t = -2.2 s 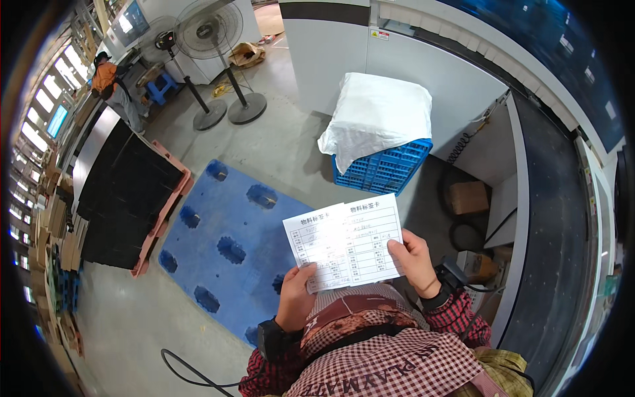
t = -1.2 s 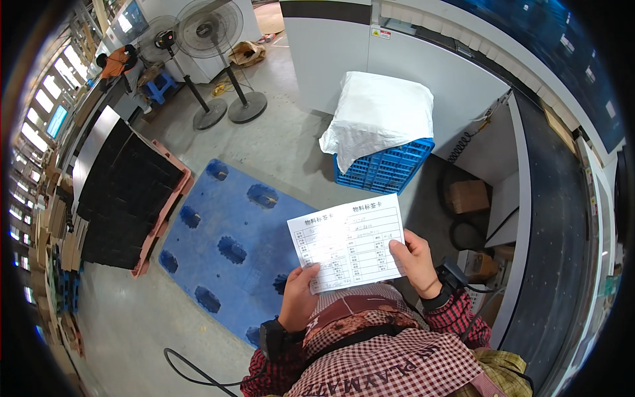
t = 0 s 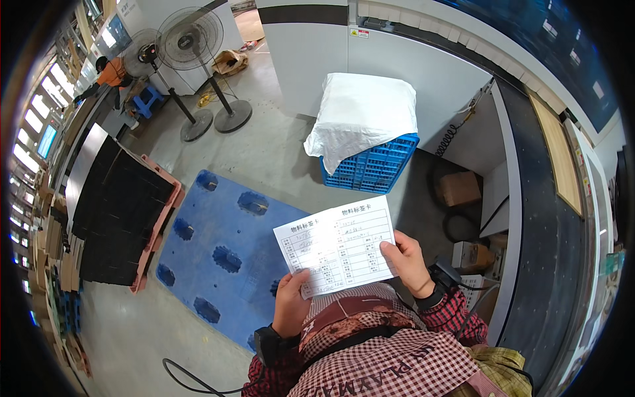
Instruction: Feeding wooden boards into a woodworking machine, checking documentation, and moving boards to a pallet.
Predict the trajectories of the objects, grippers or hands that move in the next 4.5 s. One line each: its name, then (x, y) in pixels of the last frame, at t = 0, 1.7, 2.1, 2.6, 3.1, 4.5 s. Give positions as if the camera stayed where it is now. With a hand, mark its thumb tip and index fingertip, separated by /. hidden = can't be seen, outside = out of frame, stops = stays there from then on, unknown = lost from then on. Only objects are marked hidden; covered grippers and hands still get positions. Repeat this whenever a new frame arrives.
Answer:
white printed label cards: (336, 246) (343, 242) (357, 241) (409, 245) (483, 277) outside
left hand: (304, 273)/(314, 266) (306, 267)/(316, 262) (318, 265)/(323, 262) (371, 260)/(375, 245) (460, 275)/(464, 272) outside
right hand: (384, 244)/(376, 242) (393, 239)/(385, 235) (404, 247)/(397, 243) (449, 268)/(440, 265) (490, 306)/(484, 303) outside

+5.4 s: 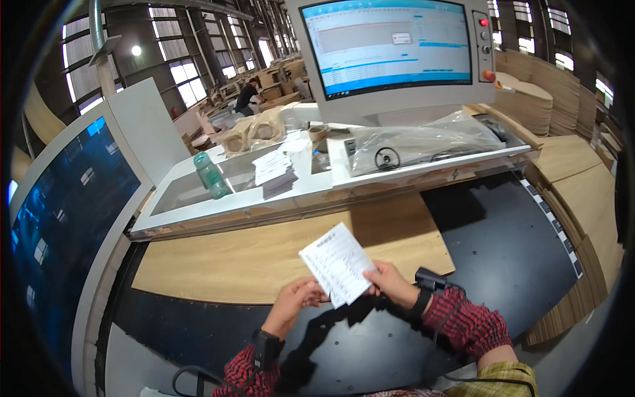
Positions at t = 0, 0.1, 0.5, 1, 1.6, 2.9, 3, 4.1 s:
white printed label cards: (338, 263) (332, 247) (312, 191) (314, 194) (302, 192) (307, 177) (308, 177) hidden
stack of paper slips: (275, 171) (275, 171) (275, 171) (271, 168) (272, 164) (263, 171) (263, 171) (258, 182)
long light wooden board: (288, 258) (288, 258) (288, 258) (288, 258) (288, 258) (288, 258) (288, 258) (327, 318)
left hand: (311, 283)/(321, 283) (290, 269)/(298, 267) (260, 213)/(261, 209) (277, 193)/(260, 170) (264, 175)/(260, 169) (267, 190)/(257, 178) (266, 191)/(256, 178) (204, 332)/(202, 321)
right hand: (365, 272)/(361, 276) (355, 256)/(352, 259) (329, 201)/(328, 199) (325, 198)/(332, 184) (315, 195)/(315, 194) (297, 198)/(297, 191) (296, 197)/(296, 191) outside

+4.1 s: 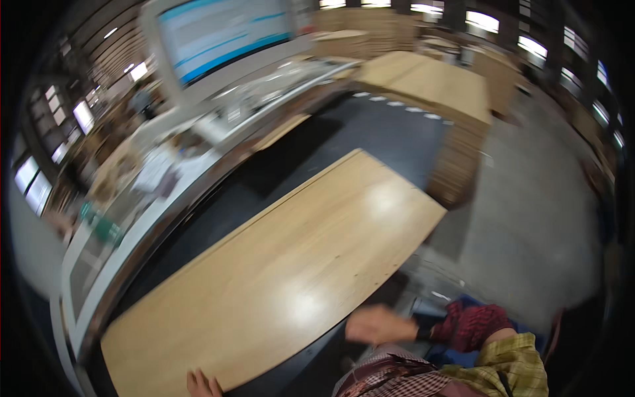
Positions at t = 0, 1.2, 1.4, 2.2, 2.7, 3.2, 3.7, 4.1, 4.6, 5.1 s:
long light wooden board: (283, 278) (447, 256) (455, 274) (517, 335) (537, 368) (533, 393) (532, 388) (520, 387) (512, 380) (500, 384)
right hand: (350, 332)/(351, 329) (415, 310)/(408, 301) (434, 318)/(428, 309) (495, 362)/(492, 358) (512, 392)/(510, 389) outside outside outside outside/(482, 393) outside

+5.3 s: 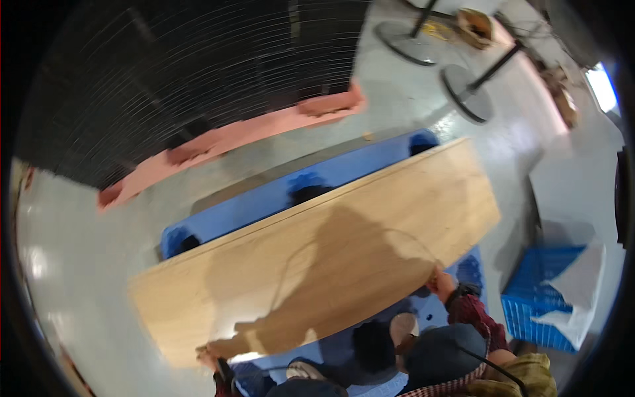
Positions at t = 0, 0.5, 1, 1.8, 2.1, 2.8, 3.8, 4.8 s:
long light wooden board: (327, 263) (326, 262) (323, 257) (318, 257) (333, 256) (320, 264) outside outside
left hand: (208, 343)/(197, 345) (195, 334)/(185, 339) (189, 343)/(185, 348) (194, 339)/(198, 341) (194, 334)/(197, 338) (202, 341)/(201, 348) (228, 359)/(233, 360) unknown
right hand: (439, 264)/(432, 276) (434, 268)/(427, 276) (429, 258)/(434, 246) (429, 261)/(434, 236) (429, 263)/(434, 240) unknown

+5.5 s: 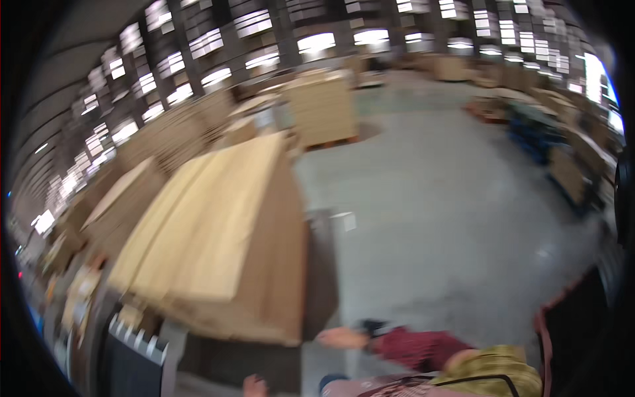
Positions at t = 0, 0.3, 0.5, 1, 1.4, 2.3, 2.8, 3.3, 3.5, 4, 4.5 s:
left hand: (263, 384)/(259, 379) (221, 313)/(215, 303) (241, 298)/(239, 286) (236, 302)/(235, 291) (198, 301)/(194, 293) (240, 287)/(240, 272) stops
right hand: (329, 344)/(326, 339) (241, 308)/(243, 307) (249, 300)/(252, 304) (234, 291)/(239, 294) (250, 294)/(254, 298) (279, 288)/(277, 287) (279, 289)/(279, 287) (281, 288)/(278, 287) (281, 288)/(278, 286) (279, 286)/(277, 285) (279, 289)/(280, 290)

